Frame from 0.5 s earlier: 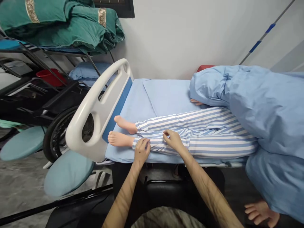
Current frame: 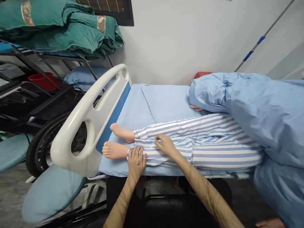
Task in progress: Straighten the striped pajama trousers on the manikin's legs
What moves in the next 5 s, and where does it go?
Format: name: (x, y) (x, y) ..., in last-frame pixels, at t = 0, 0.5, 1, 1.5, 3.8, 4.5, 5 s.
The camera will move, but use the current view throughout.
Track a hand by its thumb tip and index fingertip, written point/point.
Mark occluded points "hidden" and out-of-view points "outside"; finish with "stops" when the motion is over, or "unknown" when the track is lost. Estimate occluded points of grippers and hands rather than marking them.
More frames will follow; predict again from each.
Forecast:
manikin leg in striped pajama trousers: (183, 127) (181, 128) (183, 128) (183, 128) (193, 107) (180, 118) (219, 85)
left hand: (144, 154)/(144, 148) (144, 159)/(143, 149) (147, 148)/(147, 148) (145, 150)/(145, 149) (148, 85)/(104, 63) (145, 117)/(151, 99) outside
right hand: (156, 141)/(154, 140) (130, 141)/(133, 130) (133, 134)/(132, 132) (139, 138)/(140, 139) (149, 90)/(151, 76) (142, 118)/(138, 108) outside/(228, 5)

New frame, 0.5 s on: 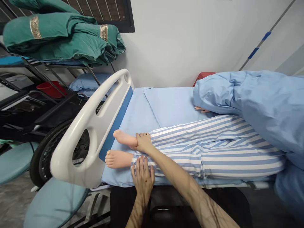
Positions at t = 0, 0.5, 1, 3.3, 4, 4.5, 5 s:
manikin leg in striped pajama trousers: (188, 132) (190, 132) (190, 132) (202, 110) (187, 122) (230, 84) (209, 110)
left hand: (150, 167)/(149, 156) (152, 155)/(152, 155) (150, 157)/(150, 156) (153, 89)/(106, 68) (149, 122)/(156, 103) unknown
right hand: (135, 147)/(137, 135) (137, 140)/(136, 137) (144, 144)/(144, 145) (154, 94)/(155, 79) (146, 123)/(142, 113) outside (171, 86)/(172, 85)

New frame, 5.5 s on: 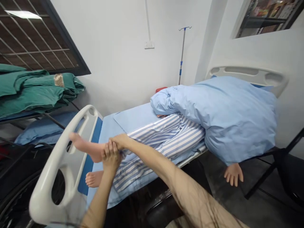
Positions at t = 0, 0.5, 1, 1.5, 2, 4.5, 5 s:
manikin leg in striped pajama trousers: (145, 134) (156, 102) (152, 129) (151, 134) (152, 137) stops
manikin leg in striped pajama trousers: (159, 154) (159, 154) (159, 154) (159, 154) (161, 151) (168, 120) (162, 106)
left hand: (121, 151)/(115, 139) (147, 68)/(145, 58) (122, 174)/(119, 164) (128, 184)/(121, 181) (118, 169)/(120, 168) (128, 82)/(120, 79) (132, 86)/(135, 90)
right hand: (111, 146)/(111, 143) (154, 62)/(137, 73) (114, 145)/(111, 139) (118, 157)/(115, 150) (121, 174)/(118, 168) (134, 96)/(135, 90) (139, 84)/(143, 82)

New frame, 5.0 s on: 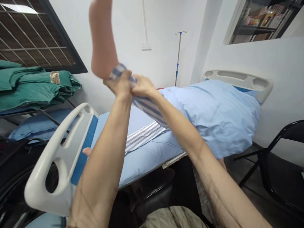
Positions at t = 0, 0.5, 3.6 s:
manikin leg in striped pajama trousers: (150, 107) (155, 153) (153, 155)
left hand: (122, 88)/(125, 92) (116, 163)/(114, 164) (124, 151)/(118, 147)
right hand: (127, 87)/(132, 85) (119, 174)/(120, 163) (139, 142)/(139, 142)

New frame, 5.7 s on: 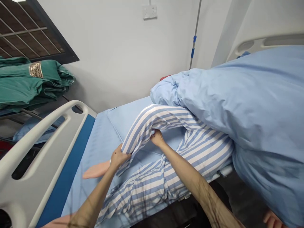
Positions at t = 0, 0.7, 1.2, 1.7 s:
manikin leg in striped pajama trousers: (151, 118) (150, 119) (146, 134) (158, 108)
left hand: (130, 153)/(128, 147) (109, 151)/(109, 142) (94, 155)/(98, 143) (139, 146)/(134, 142)

